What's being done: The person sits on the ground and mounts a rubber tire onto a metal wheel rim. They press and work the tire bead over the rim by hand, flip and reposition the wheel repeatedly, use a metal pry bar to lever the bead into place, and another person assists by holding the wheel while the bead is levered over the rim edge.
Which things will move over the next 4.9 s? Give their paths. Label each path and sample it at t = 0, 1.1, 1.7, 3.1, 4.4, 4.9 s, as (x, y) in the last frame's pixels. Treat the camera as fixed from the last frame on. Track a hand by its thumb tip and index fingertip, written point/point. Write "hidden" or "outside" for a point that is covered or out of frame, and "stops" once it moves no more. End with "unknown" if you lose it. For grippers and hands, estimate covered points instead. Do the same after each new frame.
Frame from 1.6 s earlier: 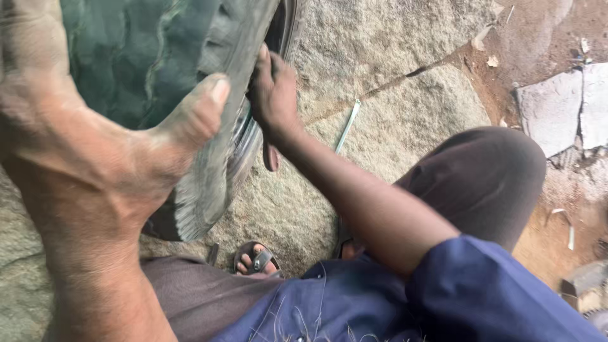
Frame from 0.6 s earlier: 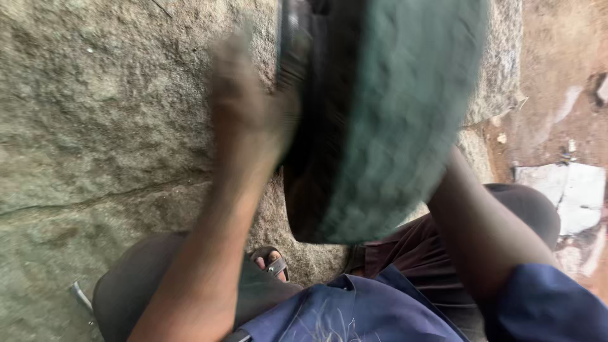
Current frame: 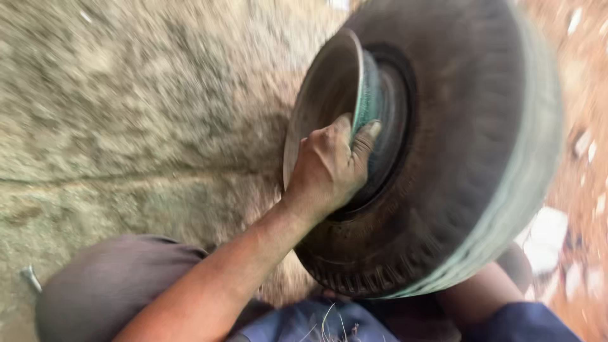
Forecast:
black rubber tire: (447, 152) (430, 122) (371, 97) (390, 95) (407, 128) (405, 120)
metal wheel rim: (347, 119) (305, 102) (280, 71) (290, 63) (316, 96) (322, 98)
left hand: (370, 127)/(357, 152) (343, 95)/(328, 108) (288, 89)/(253, 64) (295, 80)/(276, 79) (336, 101)/(315, 116) (329, 88)/(306, 79)
right hand: (403, 142)/(380, 140) (388, 125)/(366, 127) (346, 118)/(326, 117) (369, 124)/(350, 122) (390, 147)/(370, 142) (393, 102)/(374, 99)

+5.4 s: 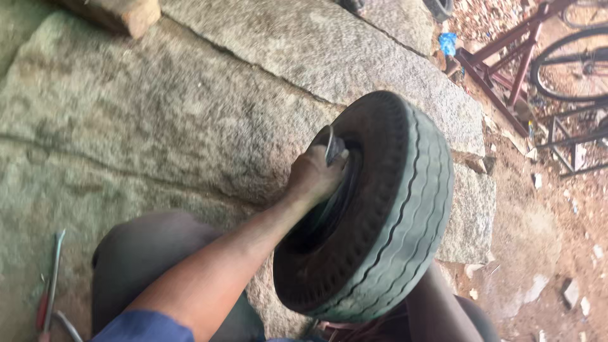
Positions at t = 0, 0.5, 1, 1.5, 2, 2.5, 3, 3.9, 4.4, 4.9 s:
black rubber tire: (375, 209) (408, 179) (405, 181) (304, 152) (327, 165) (395, 202) (423, 206) (381, 196) (423, 169) (410, 154)
metal wheel rim: (328, 181) (335, 145) (349, 141) (364, 156) (375, 172) (349, 160) (348, 159) (342, 146) (346, 138) (340, 122)
left hand: (349, 155)/(333, 166) (368, 144)/(352, 162) (362, 143)/(350, 152) (320, 110)/(303, 93) (371, 137)/(349, 111) (361, 159)/(344, 171) (372, 174)/(358, 188) (360, 142)/(341, 157) (387, 136)/(370, 153) (366, 125)/(354, 135)
right hand: (387, 191)/(372, 186) (403, 208)/(389, 203) (392, 189)/(379, 184) (336, 185)/(330, 189) (341, 180)/(325, 195) (402, 201)/(381, 205) (385, 200)/(366, 204) (389, 176)/(374, 175) (400, 200)/(388, 200) (400, 183)/(389, 180)

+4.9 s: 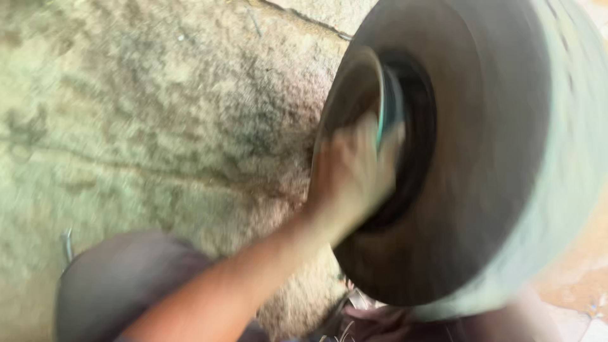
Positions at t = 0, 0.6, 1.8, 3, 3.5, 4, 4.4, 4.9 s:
black rubber tire: (475, 152) (487, 154) (360, 182) (270, 104) (285, 181) (266, 132) (263, 137) (263, 137)
metal wheel rim: (361, 123) (363, 134) hidden (347, 131) (312, 115) (287, 104) (281, 110) (281, 110)
gray rubber inner tube: hidden hidden (401, 190) (383, 209) (375, 283) (319, 147) (316, 145) (325, 150)
left hand: (403, 129)/(383, 143) (405, 158)/(381, 168) (356, 313)/(365, 133) (251, 159)/(138, 30) (330, 198)/(247, 80) (182, 71)/(149, 61) (273, 139)/(264, 110) (344, 181)/(321, 142)
right hand: (452, 174)/(436, 166) (460, 186)/(447, 175) (347, 184)/(352, 177) (335, 198)/(331, 202) (414, 181)/(396, 212) (293, 167)/(308, 149) (291, 173)/(291, 137) (382, 212)/(390, 206)

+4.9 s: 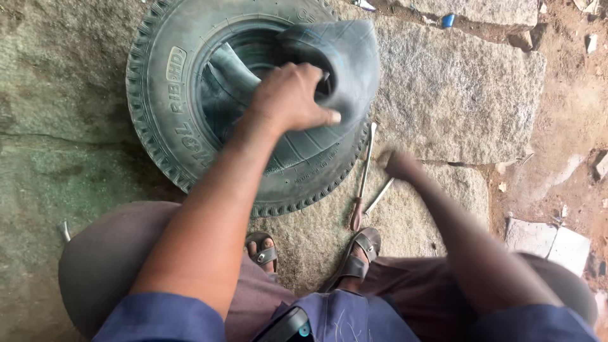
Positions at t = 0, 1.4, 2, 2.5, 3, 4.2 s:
black rubber tire: (242, 100) (268, 90) (289, 97) (317, 117) stops
metal wheel rim: (261, 62) (296, 62) (305, 57) (333, 99) (335, 103) (333, 112)
gray rubber inner tube: (313, 95) (334, 103) (338, 100) (372, 108) stops
red-handled metal pry bar: (364, 179) (378, 196) (388, 184) (415, 144) (352, 129) (349, 106)
left hand: (337, 121)/(307, 89) (328, 94)/(306, 87) (350, 97)/(320, 95) (324, 85)/(315, 27) (297, 81)/(314, 28) (304, 100)/(309, 36)
right hand: (371, 159)/(377, 154) (362, 190)/(348, 189) (377, 176)/(364, 182) (417, 175)/(419, 152) (368, 182)/(371, 160) (351, 159)/(352, 138)

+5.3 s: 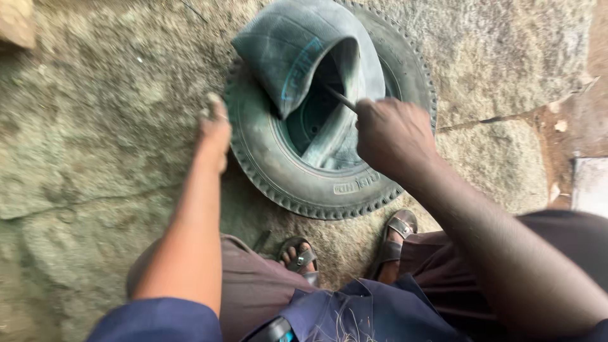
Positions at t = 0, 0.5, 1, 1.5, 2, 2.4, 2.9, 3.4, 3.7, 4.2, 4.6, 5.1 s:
black rubber tire: (331, 109) (326, 103) (376, 103) (367, 103) (410, 63) (429, 89) (405, 67) (400, 50) (392, 72) (375, 65) (402, 118) (402, 107)
metal wheel rim: (315, 114) (314, 105) (350, 103) (402, 100) (308, 77) (322, 95) (305, 98) (310, 70) (288, 73) (296, 85) (316, 107) (316, 129)
gray rubber inner tube: (318, 66) (318, 66) (434, 6) (414, 2) outside hidden hidden hidden hidden outside outside outside
red-handled metal pry bar: (351, 105) (442, 172) hidden hidden hidden hidden hidden (427, 176) stops
left hand: (220, 97)/(210, 114) (209, 90)/(224, 94) (326, 72)/(295, 92) (314, 52)/(327, 81) (363, 60)/(353, 57) (362, 112)/(357, 103) (299, 72)/(287, 76) (324, 86)/(316, 82) (300, 94)/(302, 108) (306, 101)/(295, 95) (342, 118)/(325, 115) (310, 120)/(310, 132)
right hand: (372, 129)/(370, 130) (436, 186)/(440, 178) (461, 54)/(425, 62) (427, 37)/(405, 44) (509, 14)/(459, 22) (470, 65)/(434, 71) (436, 28)/(415, 33) (434, 24)/(408, 31) (399, 63)/(380, 69) outside (451, 52)/(411, 49) (411, 111)/(388, 109)

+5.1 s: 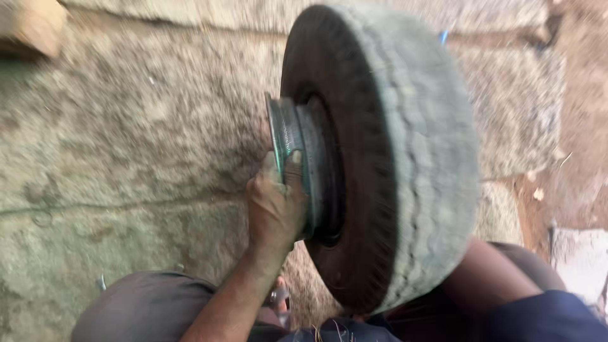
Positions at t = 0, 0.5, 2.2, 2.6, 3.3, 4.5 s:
black rubber tire: (385, 157) (363, 153) (336, 152) (313, 132) (324, 138) (372, 131)
metal wheel rim: (302, 166) (288, 171) (266, 147) (251, 140) (267, 158) (271, 136)
gray rubber inner tube: (468, 78) (452, 73) (508, 15) (506, 23) stops
left hand: (297, 156)/(296, 168) (291, 133)/(277, 136) (259, 109)/(248, 91) (256, 100)/(244, 107) (294, 124)/(294, 98) (321, 132)/(319, 109)
right hand: (394, 162)/(374, 157) (411, 121)/(389, 114) (545, 10)/outside (404, 173)/(406, 148) (397, 179)/(398, 156) (360, 214)/(418, 132)

